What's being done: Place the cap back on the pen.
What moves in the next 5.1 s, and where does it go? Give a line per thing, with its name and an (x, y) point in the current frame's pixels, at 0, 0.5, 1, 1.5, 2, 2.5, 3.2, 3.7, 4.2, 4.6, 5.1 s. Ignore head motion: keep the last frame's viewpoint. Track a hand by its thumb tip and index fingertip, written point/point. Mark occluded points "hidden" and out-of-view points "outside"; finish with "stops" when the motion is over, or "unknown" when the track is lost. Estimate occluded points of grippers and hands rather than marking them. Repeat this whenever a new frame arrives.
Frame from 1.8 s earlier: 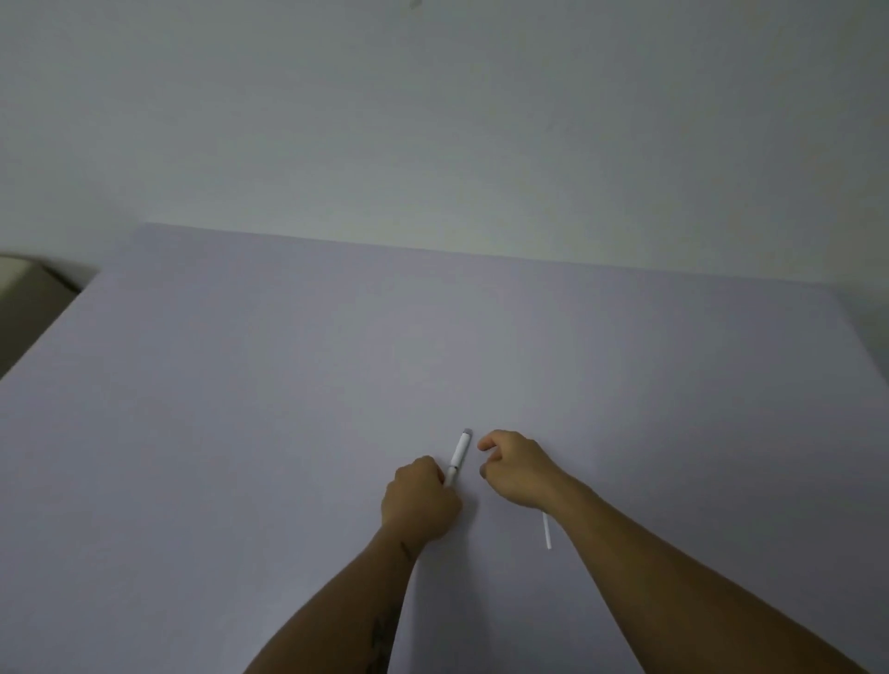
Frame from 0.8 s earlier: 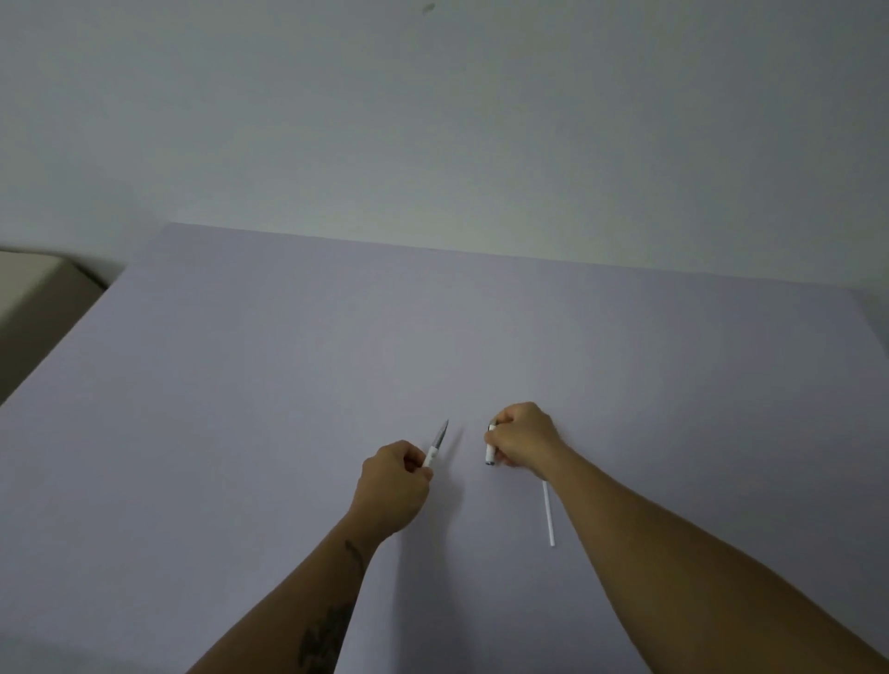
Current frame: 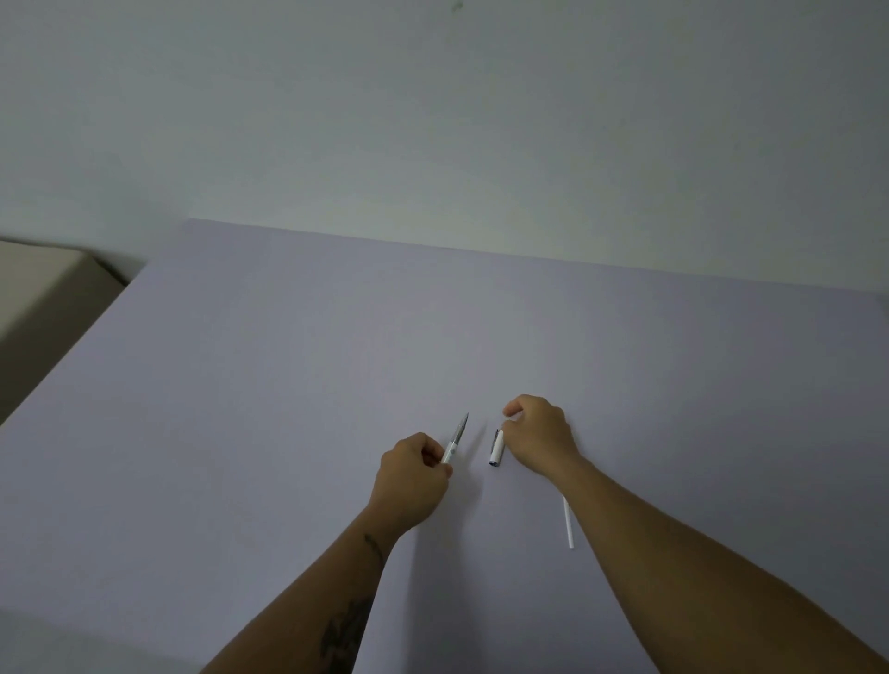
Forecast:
white pen barrel: (447, 456) (480, 423) (481, 424) (482, 425) (483, 434) (483, 435) (480, 441) (473, 445) (471, 439) stops
silver conical pen tip: (460, 429) (502, 398) (504, 405) (505, 402) (505, 412) (504, 409) (504, 412) (496, 414) (497, 415) (497, 409) (489, 410)
left hand: (445, 465)/(446, 462) (478, 428)/(479, 427) (461, 427)/(475, 438) (469, 424)/(482, 435) (472, 435)/(485, 446) (475, 440)/(487, 448) (477, 446)/(486, 452) (476, 456)/(477, 457) (457, 444)/(470, 444) (462, 443)/(466, 442) (451, 438)/(466, 453)
right hand: (511, 425)/(504, 415) (497, 396)/(493, 406) (503, 408)/(490, 408) (496, 398)/(491, 404) (498, 409)/(491, 415) (503, 411)/(490, 407) (497, 411)/(486, 414) (497, 412)/(483, 411) (494, 414)/(482, 413) (494, 408)/(486, 403) (487, 408)/(478, 411)

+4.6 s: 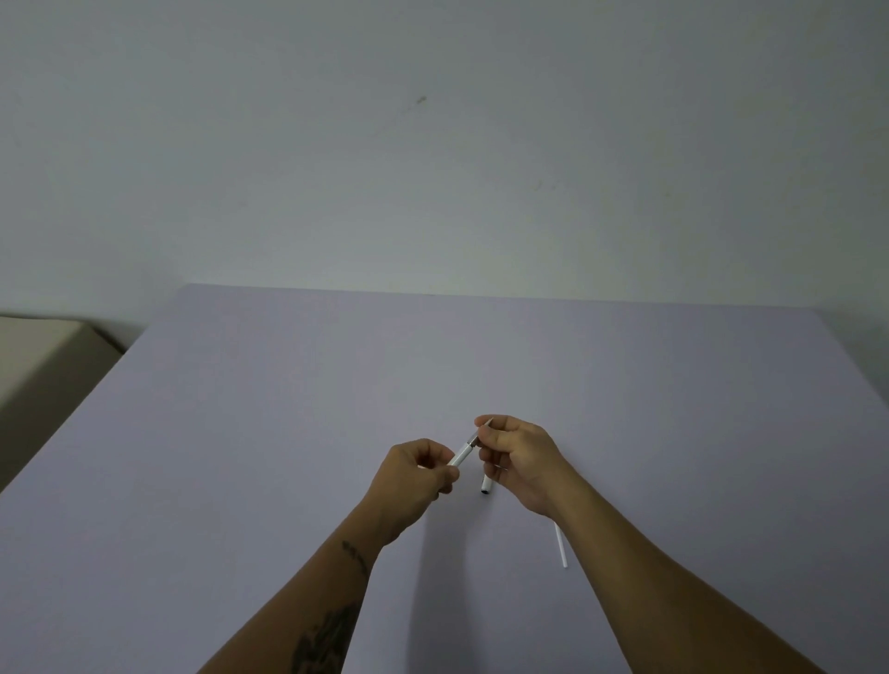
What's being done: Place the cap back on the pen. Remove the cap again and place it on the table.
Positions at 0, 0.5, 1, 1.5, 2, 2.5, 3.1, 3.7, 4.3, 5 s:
white pen barrel: (457, 459) (453, 461) (454, 473) (459, 472) (466, 476) (452, 482) (428, 493) (434, 488) (430, 497) (442, 502)
silver conical pen tip: (481, 434) (473, 435) (477, 436) (479, 443) (486, 447) (474, 454) (452, 473) (486, 447) (505, 493) hidden
left hand: (451, 468)/(454, 467) (440, 464)/(455, 477) (446, 468)/(461, 476) (452, 472)/(466, 484) (458, 475)/(471, 488) (447, 483)/(454, 493) (424, 499)/(429, 505) (427, 493)/(436, 500) (425, 504)/(431, 510) (437, 511)/(442, 518)
right hand: (478, 433)/(470, 429) (471, 433)/(464, 438) (479, 438)/(464, 436) (482, 442)/(468, 437) (484, 446)/(477, 442) (473, 457)/(467, 449) (456, 468)/(441, 462) (482, 454)/(472, 445) (505, 501)/(514, 486) (497, 503)/(491, 495)

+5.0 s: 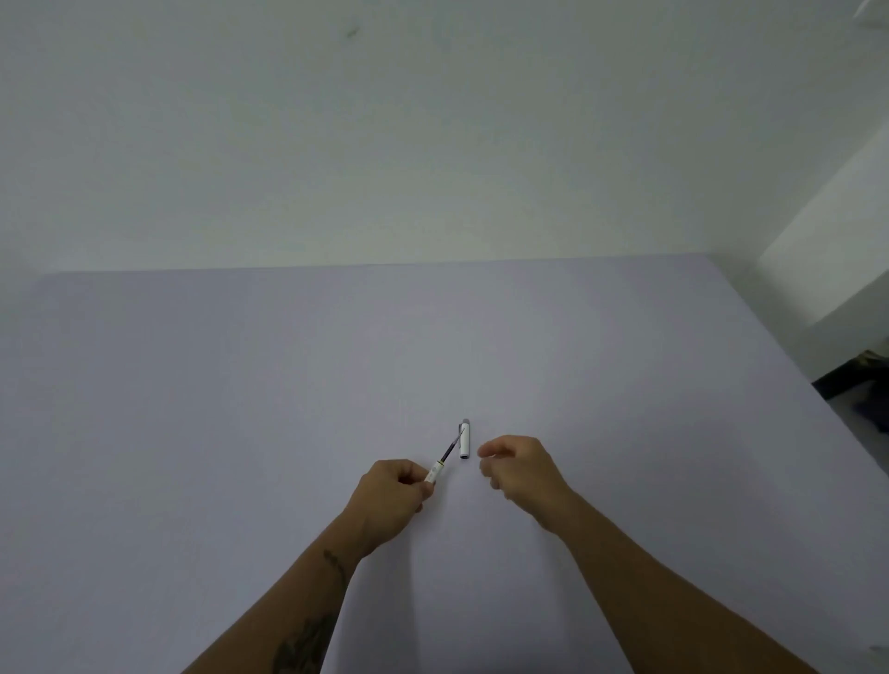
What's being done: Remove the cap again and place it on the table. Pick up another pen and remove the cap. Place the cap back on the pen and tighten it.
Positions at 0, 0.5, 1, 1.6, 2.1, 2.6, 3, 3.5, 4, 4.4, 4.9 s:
white pen barrel: (432, 475) (443, 476) (459, 475) (473, 467) (462, 466) (445, 471) (445, 477) (440, 477) (431, 464) (429, 467) (422, 468)
silver conical pen tip: hidden hidden (486, 461) (486, 461) (486, 461) (486, 461) (486, 461) (486, 461) (486, 461) (485, 448) (480, 424)
clear refill with black ink: (447, 453) (460, 466) (508, 436) (566, 472) hidden hidden hidden (562, 472) stops
white pen refill: (548, 489) (548, 489) (548, 489) (548, 489) (548, 489) (526, 477) (487, 416) (462, 441) (447, 438) (438, 444) (436, 444)
left hand: (428, 485)/(434, 491) (442, 483)/(444, 489) (457, 487)/(456, 492) (471, 474)/(474, 480) (456, 474)/(467, 476) (444, 479)/(451, 469) (438, 490)/(447, 481) (434, 488)/(444, 482) (426, 482)/(434, 474) (424, 478)/(430, 472) (418, 477)/(426, 470)
right hand: (485, 465)/(477, 458) (458, 452)/(456, 457) (513, 422)/(503, 417) (564, 464)/(559, 459) (542, 456)/(548, 462) (528, 479)/(531, 477) (494, 414)/(487, 426) (467, 441)/(461, 451) (512, 456)/(501, 452) (484, 452)/(505, 467) (485, 423)/(479, 429)

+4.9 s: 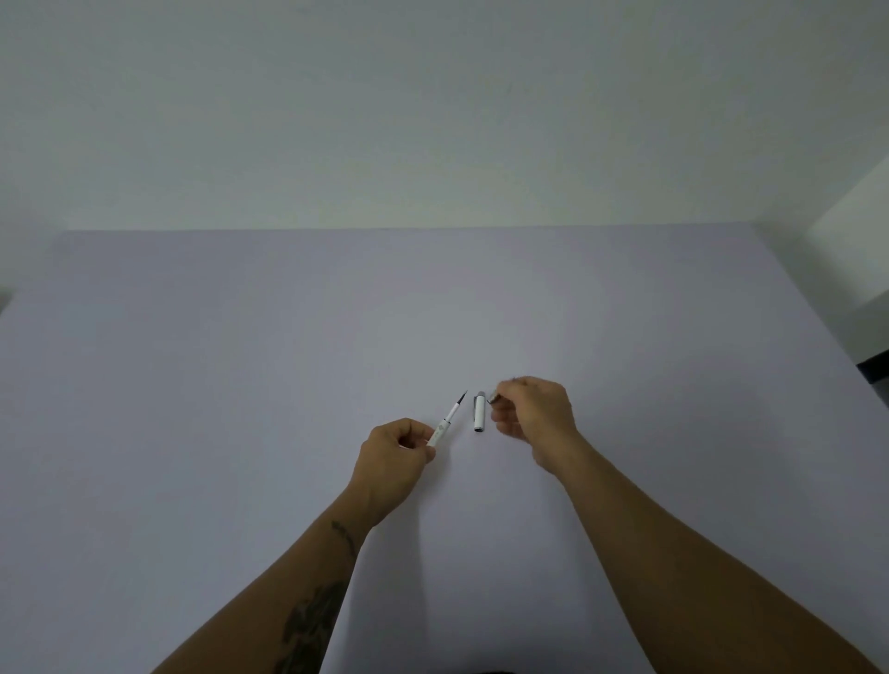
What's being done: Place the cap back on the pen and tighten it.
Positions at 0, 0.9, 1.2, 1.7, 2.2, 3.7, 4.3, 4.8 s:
white pen barrel: (435, 439) (434, 443) (435, 440) (434, 444) (432, 447) (455, 474) (446, 469) (442, 465)
silver conical pen tip: (496, 397) (473, 407) (468, 423) (467, 436) (465, 442) (473, 429) (459, 424) (456, 420)
left hand: (430, 448)/(438, 441) (427, 452)/(438, 446) (423, 441)/(439, 439) (420, 445)/(437, 444) (418, 449)/(436, 448) (455, 468)/(463, 467) (442, 471)/(452, 467) (440, 465)/(449, 462)
right hand: (501, 396)/(495, 402) (478, 407)/(467, 412) (477, 422)/(469, 424) (473, 422)/(477, 447) (476, 422)/(486, 450) (472, 416)/(474, 426) (459, 413)/(459, 420) (449, 410)/(464, 420)

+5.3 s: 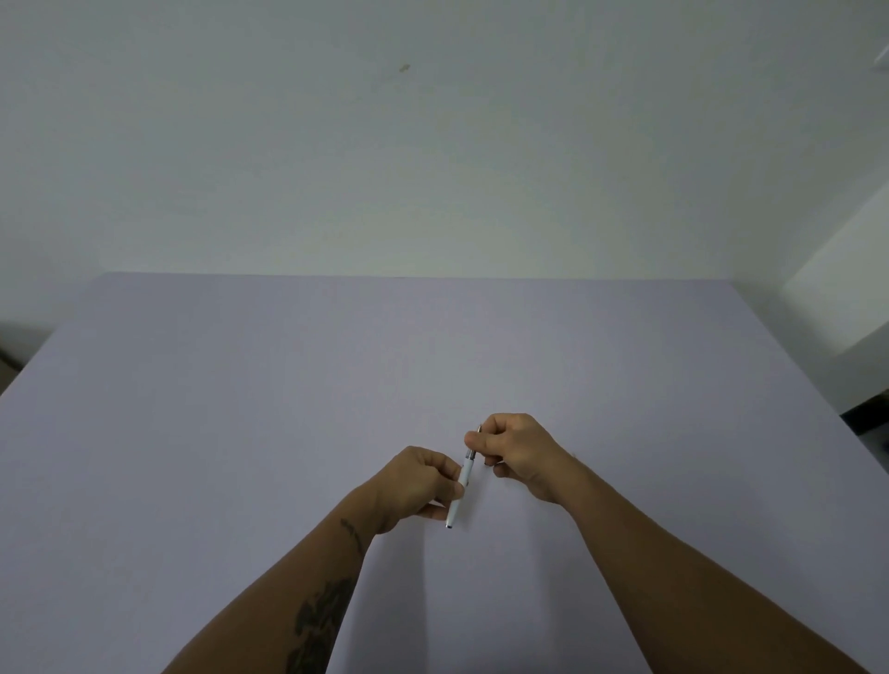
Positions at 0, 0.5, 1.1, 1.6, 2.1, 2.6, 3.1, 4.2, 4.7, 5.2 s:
white pen barrel: (458, 493) (466, 495) (463, 501) (468, 490) (477, 483) (471, 481) (474, 490) (466, 479) (467, 475) (453, 469)
silver conical pen tip: (474, 447) (482, 451) (481, 455) (492, 457) (501, 455) (496, 457) (497, 473) (493, 462) (498, 456) (474, 443)
left hand: (456, 494)/(465, 491) (463, 497)/(472, 495) (460, 503)/(471, 502) (465, 500)/(468, 498) (472, 496)/(475, 492) (467, 492)/(467, 490) (469, 499)/(468, 497) (460, 489)/(462, 487) (460, 484)/(463, 481) (446, 477)/(448, 480)
right hand: (464, 440)/(478, 449) (476, 441)/(478, 449) (480, 449)/(477, 455) (486, 452)/(487, 461) (495, 450)/(494, 459) (495, 456)/(487, 456) (498, 463)/(503, 478) (493, 460)/(494, 470) (493, 461)/(492, 464) (513, 457)/(507, 439)

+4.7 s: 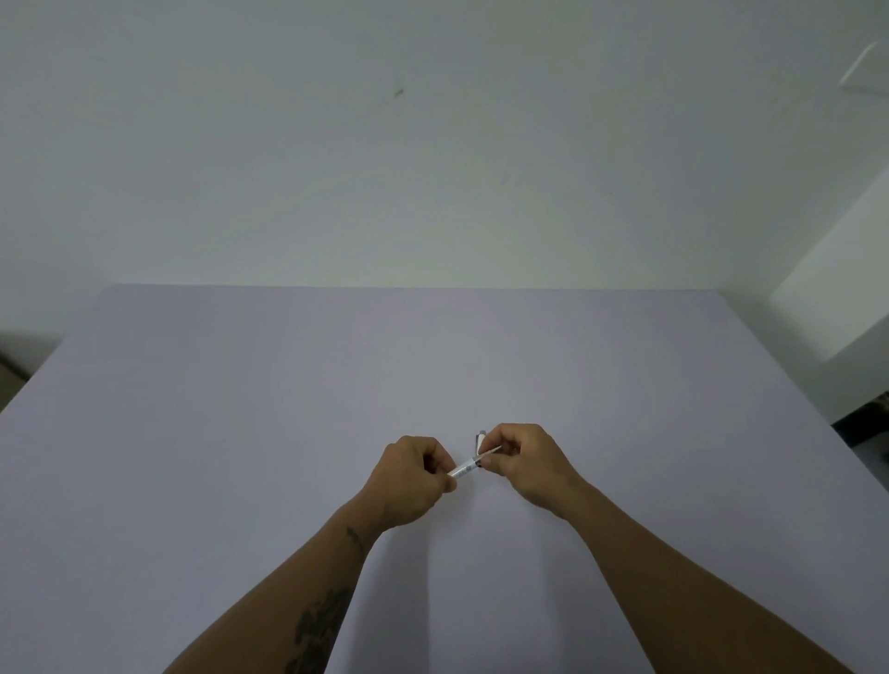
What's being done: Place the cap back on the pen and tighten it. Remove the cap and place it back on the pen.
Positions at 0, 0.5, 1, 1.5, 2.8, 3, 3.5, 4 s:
white pen barrel: (457, 472) (444, 468) (436, 460) (434, 464) (464, 442) (482, 465) (503, 544) (503, 555)
white pen cap with clip: (481, 442) (481, 442) (488, 424) (490, 399) (487, 396) (498, 403) (486, 466) (484, 476)
silver conical pen tip: (486, 454) (464, 443) (452, 436) (452, 438) hidden hidden hidden hidden
left hand: (450, 481)/(453, 478) (438, 476)/(439, 478) (432, 469)/(435, 470) (430, 470)/(433, 473) (465, 452)/(463, 446) (452, 457)/(454, 447) (434, 504)/(415, 464) (435, 507)/(415, 463)
right hand: (482, 459)/(481, 462) (504, 458)/(498, 441) (485, 447)/(493, 450) (488, 418)/(488, 413) (470, 421)/(471, 410) (487, 427)/(492, 403) (489, 495)/(486, 451) (487, 504)/(484, 467)

